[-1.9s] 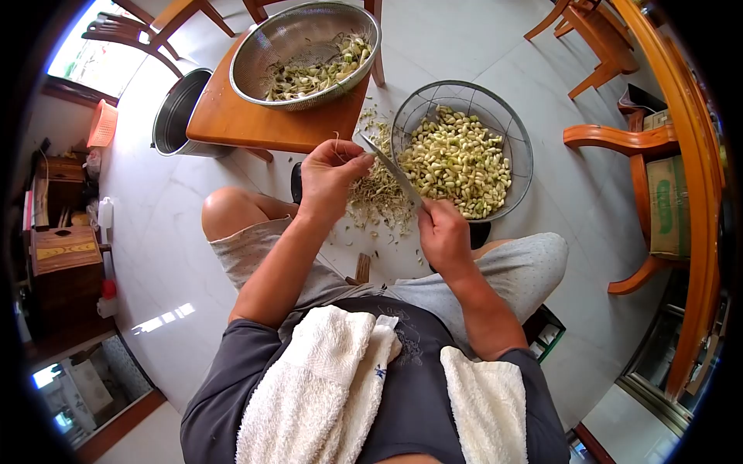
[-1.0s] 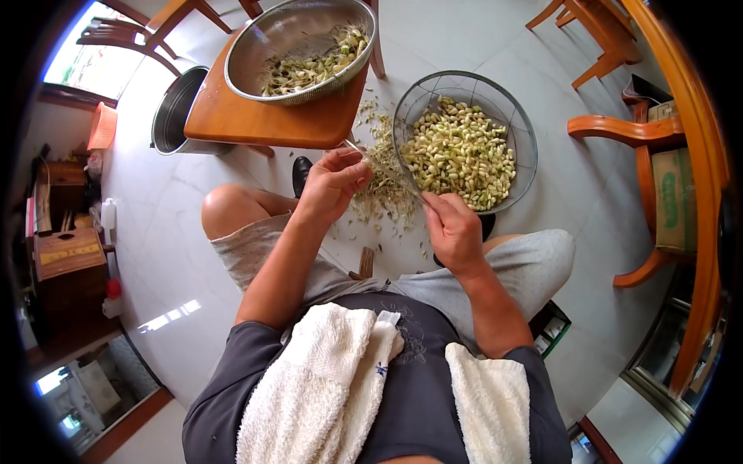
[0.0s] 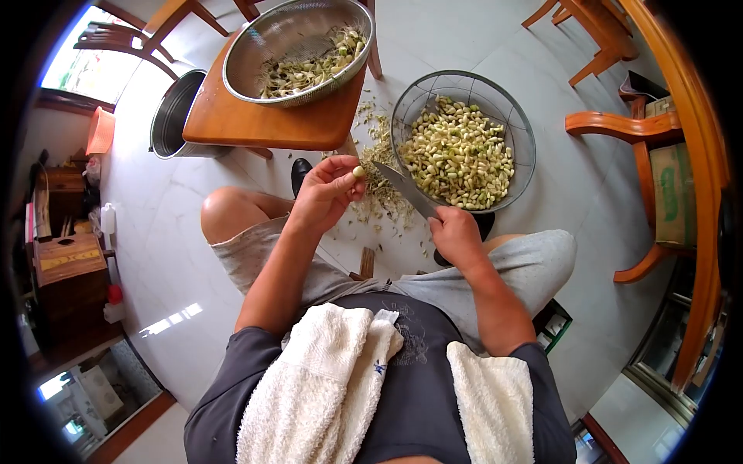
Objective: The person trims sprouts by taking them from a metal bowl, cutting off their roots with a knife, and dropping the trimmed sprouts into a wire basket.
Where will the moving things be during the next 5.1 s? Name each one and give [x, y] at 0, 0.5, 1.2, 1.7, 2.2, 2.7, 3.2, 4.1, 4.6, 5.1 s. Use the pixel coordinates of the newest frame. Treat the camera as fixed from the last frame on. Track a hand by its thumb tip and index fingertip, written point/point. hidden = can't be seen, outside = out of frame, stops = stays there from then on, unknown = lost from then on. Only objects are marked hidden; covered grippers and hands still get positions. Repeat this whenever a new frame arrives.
steel kitchen knife: [410, 193] [405, 219] [388, 223] [394, 210] [404, 174] [394, 174] [388, 179] [411, 178] [416, 173] [409, 176]
pale green sprout: hidden hidden hidden [277, 32] [353, 147] [374, 169] [371, 173] [380, 172] [397, 186] hidden
left hand: [350, 173]/[356, 161] [480, 127]/[470, 126] [306, 68]/[305, 65] [278, 33]/[280, 31] [351, 149]/[348, 147] [377, 172]/[370, 173] [375, 172]/[369, 176] [372, 170]/[380, 165] [394, 187]/[397, 184] [402, 194]/[400, 190]
right hand: [432, 220]/[437, 220] [421, 234]/[427, 234] [416, 239]/[418, 240] [420, 230]/[422, 230] [435, 207]/[432, 194] [428, 210]/[426, 197] [427, 215]/[423, 196] [430, 211]/[432, 209] [431, 208]/[430, 211] [422, 209]/[426, 215]

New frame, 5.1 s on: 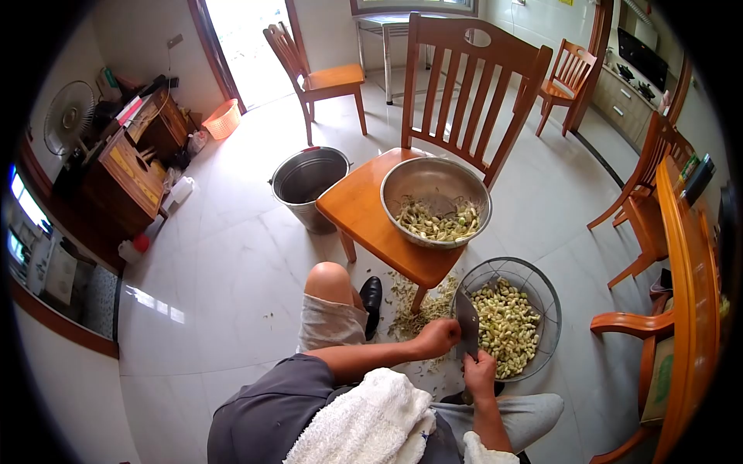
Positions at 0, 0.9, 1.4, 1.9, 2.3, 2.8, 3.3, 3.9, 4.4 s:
steel kitchen knife: [467, 328] [479, 328] [479, 326] [470, 328] [465, 329] [450, 350] [444, 357] [438, 357] [443, 351]
pale green sprout: hidden hidden [451, 311] [451, 314] [452, 315] [469, 305] hidden hidden hidden
left hand: [457, 338]/[457, 335] [453, 319]/[452, 319] [450, 308]/[448, 305] [451, 316]/[450, 312] [451, 317]/[449, 315] [469, 305]/[466, 305] [533, 300]/[530, 292] [470, 218]/[463, 213] [454, 186]/[450, 181]
right hand: [465, 354]/[465, 359] [475, 353]/[475, 358] [477, 352]/[477, 351] [472, 356]/[474, 350] [470, 356]/[470, 351] [460, 371]/[460, 371] [454, 375]/[456, 374] [450, 376]/[452, 376] [455, 372]/[456, 372]

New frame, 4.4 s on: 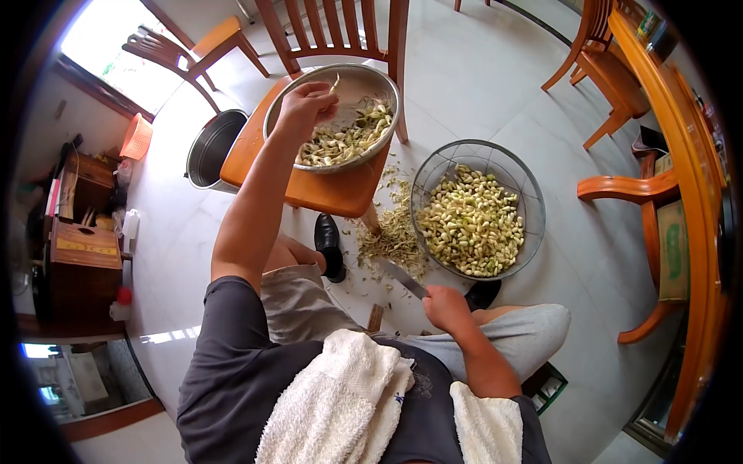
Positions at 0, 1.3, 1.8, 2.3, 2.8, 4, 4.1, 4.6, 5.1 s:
steel kitchen knife: [405, 280] [411, 267] [418, 250] [397, 253] [393, 259] [410, 251] [408, 254] [398, 255] [393, 255]
pale green sprout: [334, 85] [382, 238] [376, 240] [380, 249] [371, 251] [377, 238] [379, 238] [382, 241] [376, 246]
left hand: [334, 92]/[330, 88] [377, 240]/[381, 238] [368, 236]/[373, 235] [378, 243]/[381, 244] [375, 245]/[379, 244] [371, 239]/[368, 236] [370, 239]/[370, 236] [376, 241]/[377, 240] [375, 242]/[374, 242]
right hand: [426, 299]/[429, 298] [430, 290]/[435, 290] [432, 282]/[435, 279] [429, 286]/[427, 270] [427, 286]/[423, 269] [428, 284]/[426, 274] [426, 285]/[424, 275] stops

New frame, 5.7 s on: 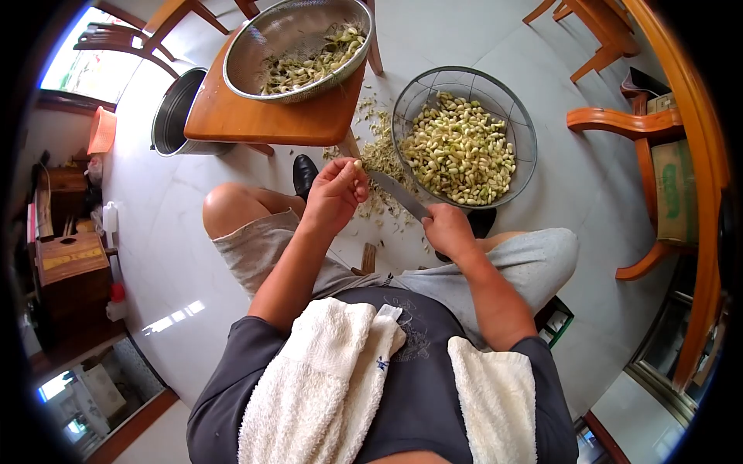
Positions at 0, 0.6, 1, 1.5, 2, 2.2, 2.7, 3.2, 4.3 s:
steel kitchen knife: [401, 195] [409, 219] [407, 214] [398, 216] [398, 216] [403, 202] [415, 167] [386, 181] [397, 182]
pale green sprout: hidden hidden hidden hidden hidden [295, 25] [357, 149] [370, 180] [361, 187]
left hand: [351, 164]/[356, 164] [469, 147]/[468, 147] [406, 165]/[407, 157] [325, 31]/[326, 25] [321, 41]/[322, 35] [299, 24]/[300, 20] [347, 151]/[357, 143] [371, 174]/[375, 169] [353, 186]/[360, 181]
right hand: [427, 219]/[430, 220] [423, 232]/[426, 227] [431, 233]/[430, 232] [424, 232]/[421, 231] [421, 232]/[421, 231] [427, 220]/[427, 220] [435, 203]/[434, 191] [427, 211]/[422, 192] [420, 208]/[425, 209]

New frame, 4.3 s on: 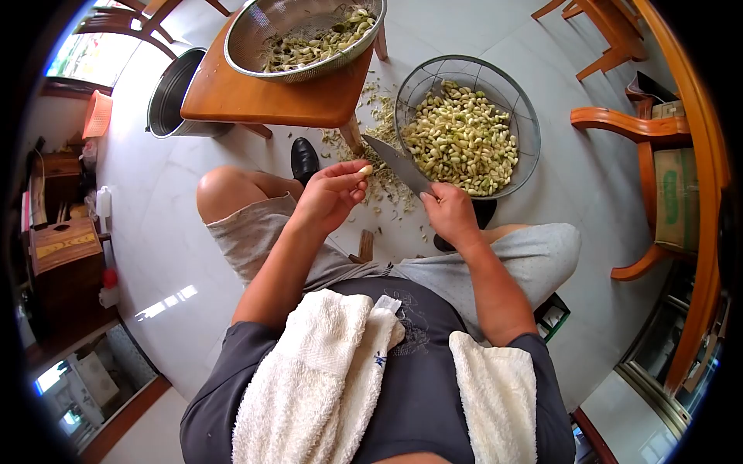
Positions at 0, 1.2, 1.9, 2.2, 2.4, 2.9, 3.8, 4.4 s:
steel kitchen knife: [402, 168] [408, 157] [382, 169] [382, 170] [402, 179] [418, 159] [507, 136] [492, 132]
pale green sprout: [366, 171] [367, 150] [361, 165] [361, 166] [364, 162] [374, 160] hidden hidden
left hand: [358, 170]/[365, 165] [362, 156]/[370, 149] [364, 162]/[361, 164] [364, 164]/[361, 165] [363, 165]/[363, 161] [369, 160]/[376, 156] [412, 160]/[414, 152] [328, 20]/[326, 16]
right hand: [425, 195]/[430, 197] [427, 194]/[426, 192] [423, 198]/[418, 183] [423, 198]/[418, 184] [428, 205]/[431, 202] [434, 190]/[437, 193] [502, 172]/[497, 178] [490, 167]/[485, 174]

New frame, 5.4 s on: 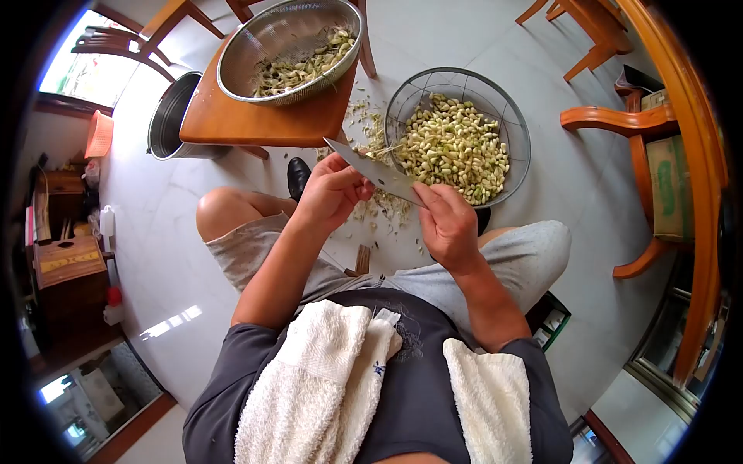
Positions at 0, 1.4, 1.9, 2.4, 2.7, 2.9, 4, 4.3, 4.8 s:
steel kitchen knife: [382, 175] [391, 167] [361, 198] [360, 196] [384, 190] [393, 218] [381, 219] [385, 210] [409, 163]
pale green sprout: [366, 160] [346, 177] [337, 178] [337, 179] [337, 180] [382, 153] hidden hidden hidden
pale green sprout: hidden hidden hidden hidden hidden hidden hidden [296, 27] [314, 128]
left hand: [361, 162]/[365, 160] [353, 184]/[351, 174] [343, 192]/[350, 175] [345, 193]/[341, 185] [344, 186]/[338, 172] [390, 163]/[384, 146] [312, 49]/[311, 47] [286, 30]/[290, 34] [299, 130]/[312, 124]
right hand: [427, 207]/[421, 185] [416, 210]/[411, 194] [406, 217]/[398, 198] [402, 218]/[397, 204] [414, 214]/[414, 216] [412, 231]/[416, 230] [404, 233]/[409, 232] [412, 226]/[413, 225] [426, 198]/[424, 193]

